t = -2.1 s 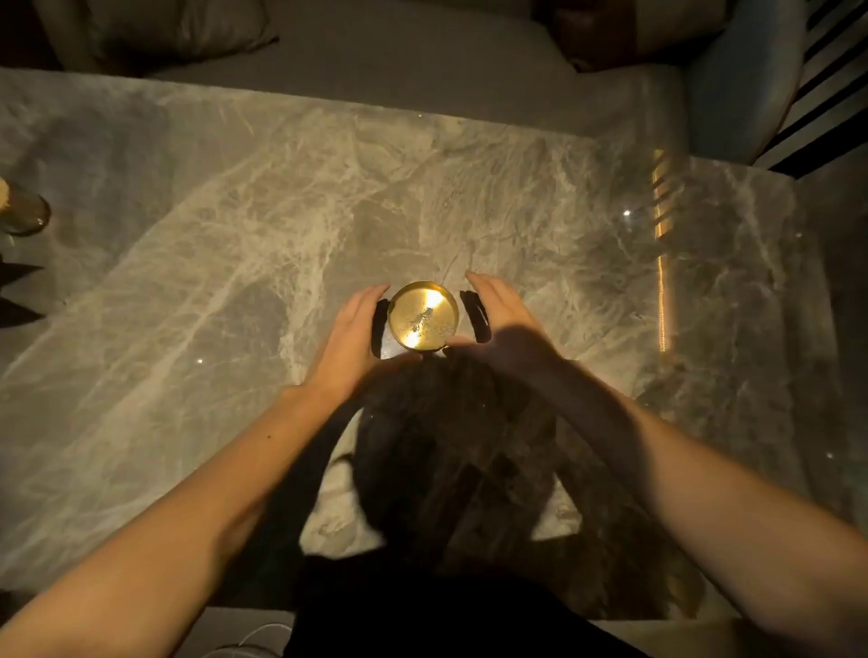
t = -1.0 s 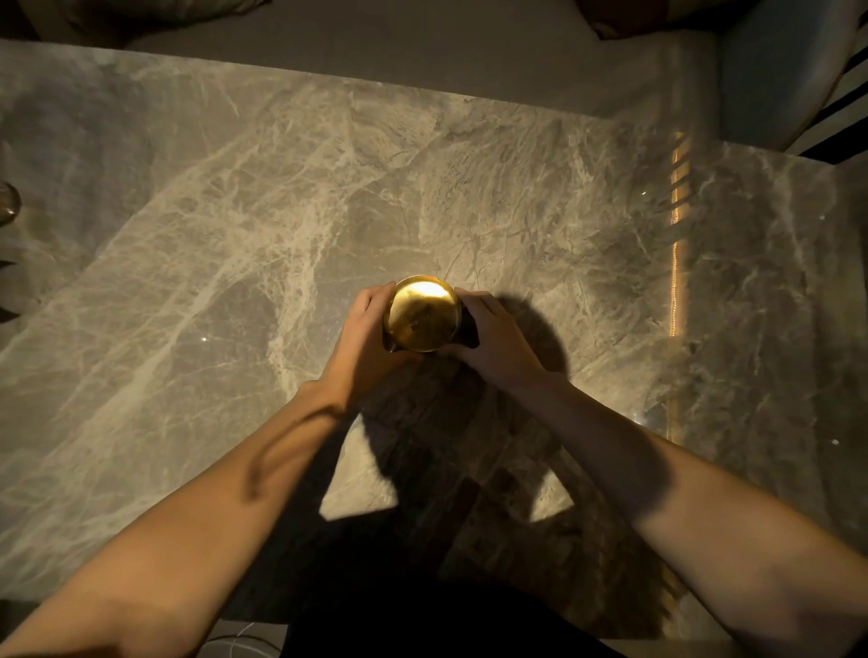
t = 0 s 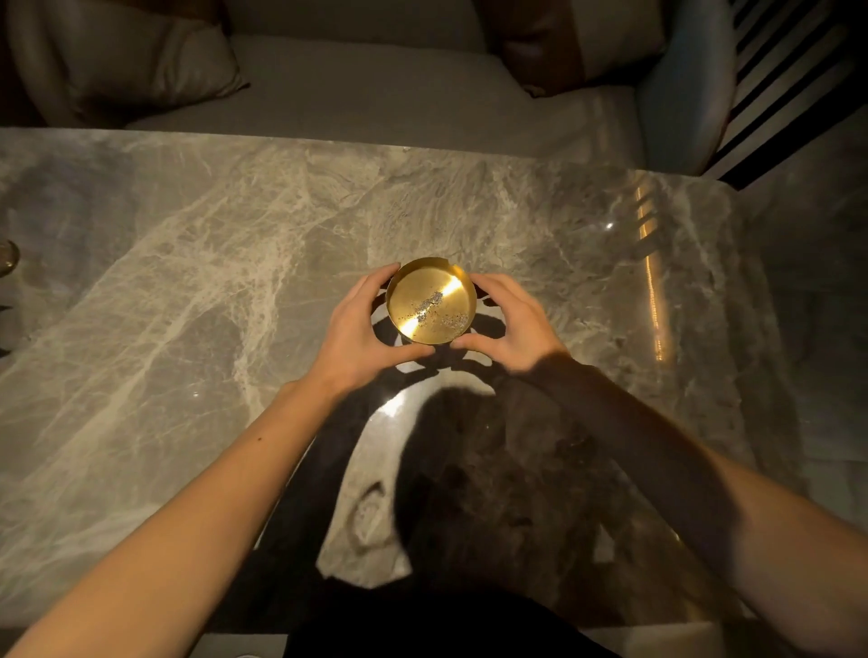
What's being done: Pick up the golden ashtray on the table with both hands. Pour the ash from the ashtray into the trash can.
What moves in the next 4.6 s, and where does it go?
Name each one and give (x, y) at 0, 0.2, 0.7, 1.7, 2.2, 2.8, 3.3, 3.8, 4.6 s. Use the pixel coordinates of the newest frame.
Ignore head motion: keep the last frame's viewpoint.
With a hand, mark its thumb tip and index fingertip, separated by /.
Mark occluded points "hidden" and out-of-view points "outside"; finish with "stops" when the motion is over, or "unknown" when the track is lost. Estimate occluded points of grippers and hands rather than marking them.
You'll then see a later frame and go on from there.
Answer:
golden round ashtray: (431, 301) (476, 308) (538, 337) (649, 343) (839, 374) (843, 378) outside outside (734, 417)
left hand: (440, 352)/(406, 268) (492, 366)/(449, 275) (543, 399)/(511, 291) (669, 406)/(632, 299) (867, 434)/(818, 330) outside/(818, 337) outside/(867, 348) outside/(860, 379) (763, 439)/(706, 401)
right hand: (453, 345)/(467, 278) (498, 357)/(512, 285) (561, 385)/(569, 294) (665, 392)/(675, 306) (856, 416)/(853, 332) (859, 424)/(862, 346) outside outside (757, 432)/(736, 407)

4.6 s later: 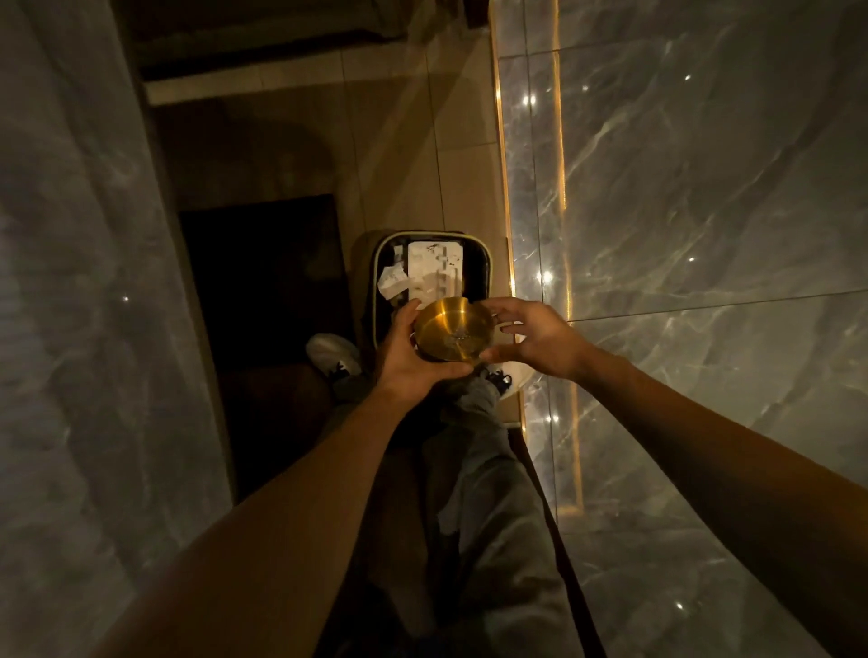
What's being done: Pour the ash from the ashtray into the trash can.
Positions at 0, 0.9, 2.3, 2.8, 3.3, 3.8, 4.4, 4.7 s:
golden round ashtray: (453, 332) (433, 308) (437, 300) stops
left hand: (477, 374)/(422, 304) (440, 310)/(407, 300) (449, 326)/(414, 292) (457, 326)/(417, 276) (454, 323)/(416, 273) (454, 328)/(421, 275) stops
right hand: (479, 359)/(476, 308) (456, 303)/(448, 303) (462, 300)/(454, 303) (466, 303)/(453, 292) (468, 305)/(453, 296) (466, 309)/(460, 280) (478, 327)/(449, 294) (476, 327)/(448, 297)

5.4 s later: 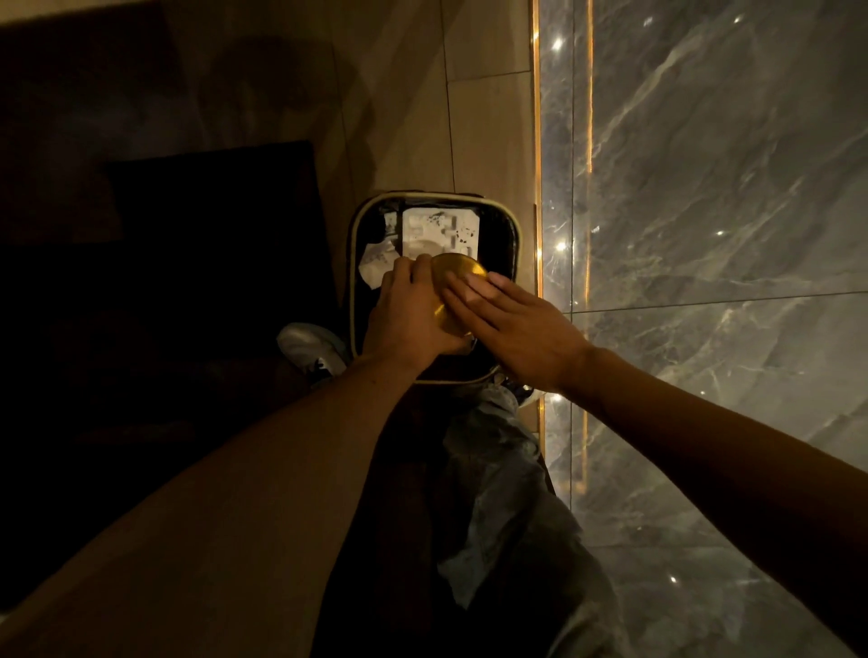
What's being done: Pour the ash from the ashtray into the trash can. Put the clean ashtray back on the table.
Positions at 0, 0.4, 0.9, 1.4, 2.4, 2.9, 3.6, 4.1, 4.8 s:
golden round ashtray: (452, 285) (447, 291) (444, 290) (445, 291) (453, 314) (468, 325) (486, 349) (600, 338) hidden
left hand: (472, 339)/(429, 260) (465, 335)/(421, 254) (469, 338)/(426, 262) (469, 339)/(420, 262) (468, 358)/(417, 276) (462, 308)/(457, 312) (450, 331)/(458, 291) (612, 456)/(520, 175) unknown
right hand: (487, 330)/(447, 288) (490, 326)/(448, 286) (495, 321)/(452, 279) (487, 330)/(445, 287) (481, 341)/(470, 279) (499, 313)/(485, 320) (548, 315)/(516, 336) (834, 281)/(728, 231) unknown

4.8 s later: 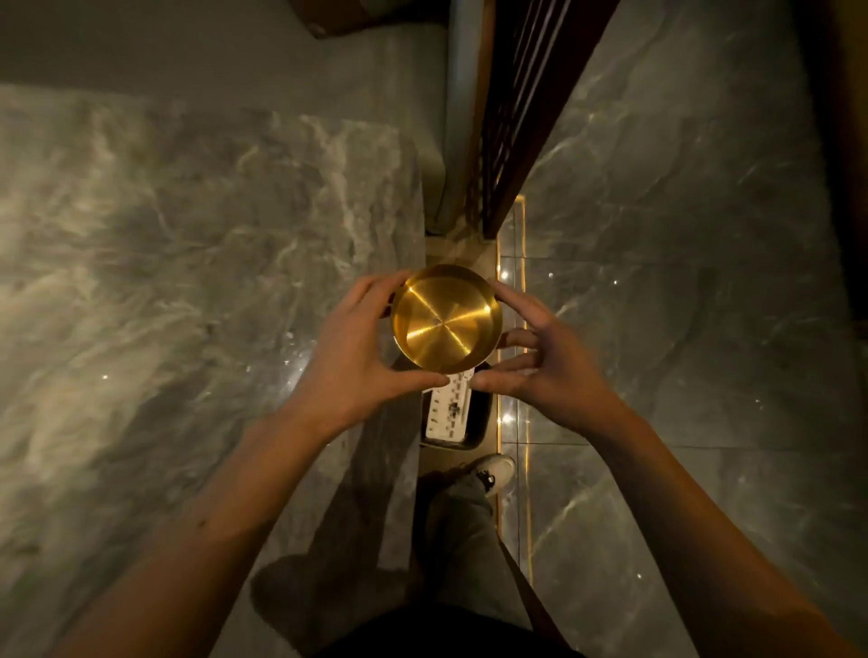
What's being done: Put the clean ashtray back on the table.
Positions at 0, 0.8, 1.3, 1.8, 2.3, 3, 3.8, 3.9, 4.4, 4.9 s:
golden round ashtray: (446, 319) (171, 396) outside outside outside outside outside outside outside outside
left hand: (445, 387)/(415, 276) (179, 511)/(109, 325) outside outside outside outside outside outside outside outside
right hand: (464, 383)/(482, 280) (224, 477)/(231, 315) outside outside outside outside outside outside outside outside

